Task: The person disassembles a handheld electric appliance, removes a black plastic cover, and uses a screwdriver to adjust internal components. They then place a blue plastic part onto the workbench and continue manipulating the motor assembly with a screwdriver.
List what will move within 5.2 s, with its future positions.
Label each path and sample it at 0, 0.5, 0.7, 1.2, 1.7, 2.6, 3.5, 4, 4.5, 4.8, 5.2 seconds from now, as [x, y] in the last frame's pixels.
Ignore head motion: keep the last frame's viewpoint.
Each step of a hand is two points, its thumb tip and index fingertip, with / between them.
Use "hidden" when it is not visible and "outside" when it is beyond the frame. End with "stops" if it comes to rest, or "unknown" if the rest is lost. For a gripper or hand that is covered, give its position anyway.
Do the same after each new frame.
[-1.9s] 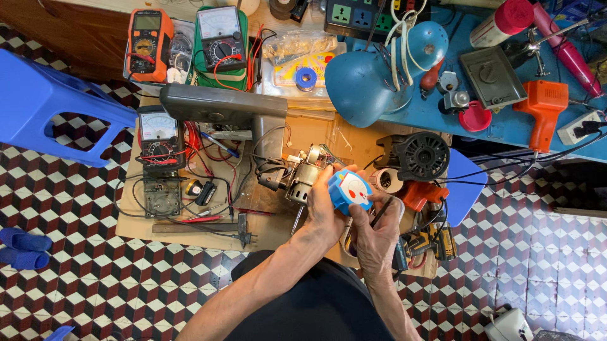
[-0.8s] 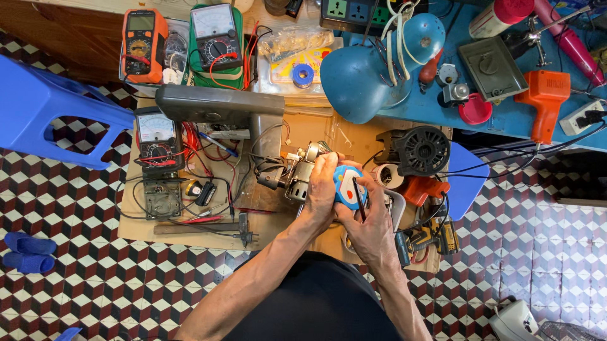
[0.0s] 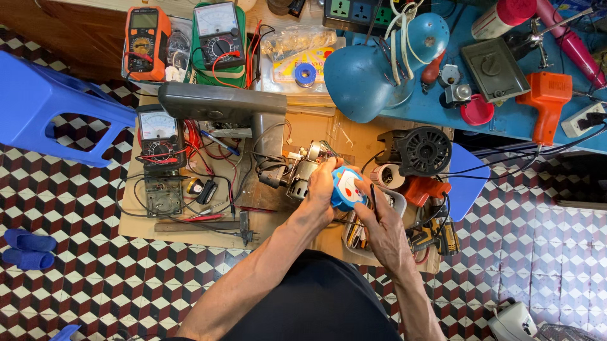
blue cartoon-lidded plastic container: [348, 188] [355, 187] [354, 190] [361, 186] [348, 181] [317, 168] [329, 175] [345, 177] stops
purple-handled screwdriver: [375, 205] [367, 215] [394, 209] [378, 215] [371, 215] [360, 191] [345, 204] [382, 181] [388, 188] [389, 193] [393, 186]
left hand: [331, 158]/[342, 161] [337, 158]/[350, 162] [335, 160]/[347, 164] [339, 153]/[353, 155] [331, 145]/[335, 150] [303, 138]/[300, 144] [314, 148]/[333, 152] [318, 150]/[330, 158] [332, 178]/[332, 174] [332, 182]/[338, 175] [321, 172]/[322, 155]
right hand: [356, 203]/[356, 180] [353, 208]/[364, 183] [377, 197]/[363, 189] [358, 201]/[376, 173] [347, 190]/[349, 202] [335, 193]/[345, 159] [321, 194]/[339, 174] [371, 170]/[372, 177] [377, 174]/[375, 187] [378, 177]/[378, 195] [376, 171]/[376, 187]

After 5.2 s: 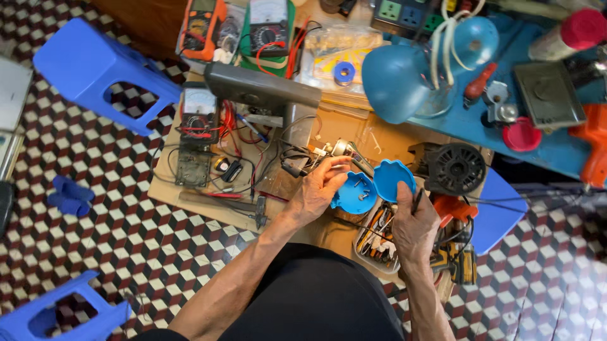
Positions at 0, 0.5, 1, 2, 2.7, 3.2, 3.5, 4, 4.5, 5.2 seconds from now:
blue cartoon-lidded plastic container: [370, 189] [280, 212] [247, 185] [280, 211] [488, 182] [489, 151] [493, 147] [496, 147] [492, 146] [486, 147]
purple-handled screwdriver: [416, 203] [316, 189] [350, 218] [361, 288] [519, 205] [512, 165] [512, 159] [516, 161] [517, 184] [516, 170]
left hand: [344, 174]/[349, 158] [252, 222]/[252, 202] [230, 193]/[233, 181] [257, 197]/[268, 185] [471, 159]/[475, 156] [469, 130]/[470, 123] [480, 124]/[484, 121] [465, 149]/[466, 131] [472, 116]/[481, 99] [465, 90]/[475, 71]
right hand: [401, 184]/[398, 201] [298, 188]/[303, 186] [332, 216]/[336, 211] [341, 271]/[351, 260] [500, 186]/[483, 207] [496, 154]/[481, 174] [498, 150]/[492, 176] [504, 154]/[494, 169] [497, 172]/[508, 173] [501, 159]/[491, 180]

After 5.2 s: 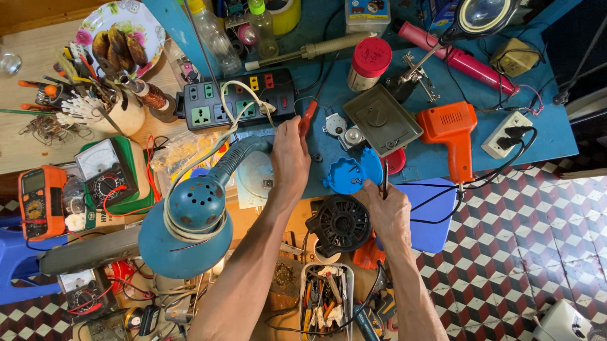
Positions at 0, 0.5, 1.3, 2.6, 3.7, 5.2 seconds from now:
blue cartoon-lidded plastic container: [352, 174] [353, 174] [352, 176] [335, 179] [329, 176] [329, 176]
purple-handled screwdriver: [385, 184] [385, 187] [385, 187] [362, 192] [423, 138] [414, 161]
grey-green rectangular tray: [381, 119] [381, 119] [381, 119] [381, 119] [378, 102] [374, 95]
left hand: [302, 136]/[297, 119] [316, 170]/[324, 152] [317, 157]/[309, 136] [326, 181]/[318, 168] [327, 194]/[311, 166] [327, 195]/[312, 165]
right hand: [366, 182]/[373, 202] [365, 186]/[368, 198] [365, 184]/[368, 198] [344, 191]/[346, 203] [406, 120]/[406, 125] [403, 164]/[406, 161]

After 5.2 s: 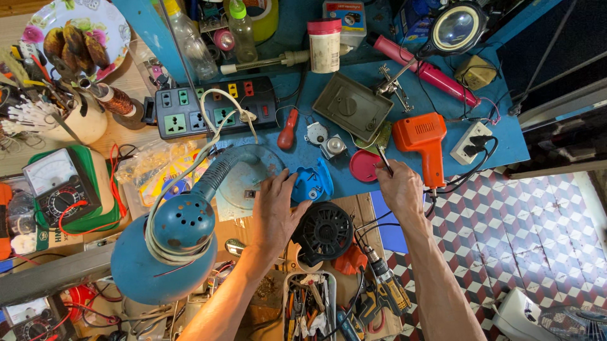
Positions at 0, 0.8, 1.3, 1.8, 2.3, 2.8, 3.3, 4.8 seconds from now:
purple-handled screwdriver: [389, 168] [378, 167] [381, 173] [367, 186] [357, 177] [346, 154] [329, 131] [410, 299]
square metal part with round boss: [333, 146] [333, 146] [333, 146] [333, 146] [333, 146] [345, 149] hidden [340, 147]
left hand: [309, 202]/[293, 173] [309, 199]/[295, 173] [311, 200]/[288, 165] [320, 198]/[290, 175] [319, 199]/[286, 179] [317, 199]/[284, 181] [297, 211]/[275, 191] [242, 222]/[225, 201]
right hand: [380, 171]/[381, 167] [376, 174]/[376, 166] [377, 175]/[382, 170] [351, 186]/[353, 183] [342, 170]/[345, 162] [338, 158]/[354, 133] [320, 137]/[331, 123] [405, 264]/[387, 250]

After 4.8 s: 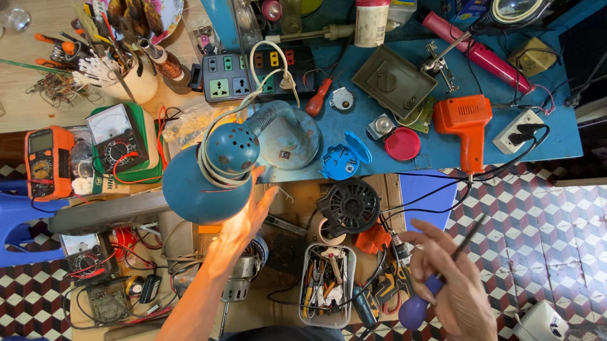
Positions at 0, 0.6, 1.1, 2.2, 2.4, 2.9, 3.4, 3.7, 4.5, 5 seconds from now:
purple-handled screwdriver: [436, 280] [386, 269] [387, 267] [286, 303] [284, 306] [261, 306] [227, 298] [221, 296] outside outside
fan motor assembly with grey stand: [239, 275] [239, 275] [239, 275] [239, 275] [239, 275] [244, 260] [238, 262] [247, 257] [231, 273] [236, 271]
left hand: [274, 189]/[260, 167] [302, 231]/[296, 240] [355, 200]/[353, 197] [202, 284]/[202, 274] [198, 277]/[200, 267] [220, 237]/[222, 226] [172, 242]/[161, 226] [185, 239]/[174, 222] [187, 271]/[192, 262] [201, 281]/[204, 268]
right hand: [435, 245]/[417, 231] [383, 263]/[377, 232] [379, 262]/[379, 250] [282, 316]/[289, 297] [280, 317]/[288, 298] [256, 321]/[264, 301] [219, 310]/[234, 281] [214, 310]/[231, 281] outside/[282, 333] outside/[238, 336]

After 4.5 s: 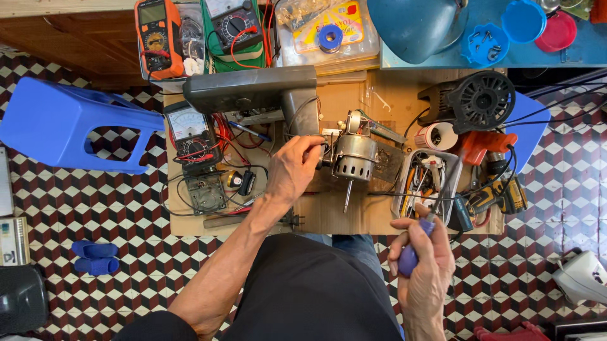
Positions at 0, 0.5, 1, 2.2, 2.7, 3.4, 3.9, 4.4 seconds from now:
purple-handled screwdriver: [425, 225] [353, 224] [344, 215] [337, 215] [337, 216] [336, 220] [331, 214] [335, 213]
left hand: [316, 147]/[318, 141] [325, 162]/[326, 150] [334, 161]/[336, 147] [345, 151]/[341, 155] stops
right hand: [419, 228]/[420, 207] [356, 235]/[355, 218] [344, 225]/[346, 206] [336, 226]/[340, 208] [335, 225]/[340, 207] [344, 226]/[338, 211] [336, 218]/[325, 210] [338, 218]/[327, 212]

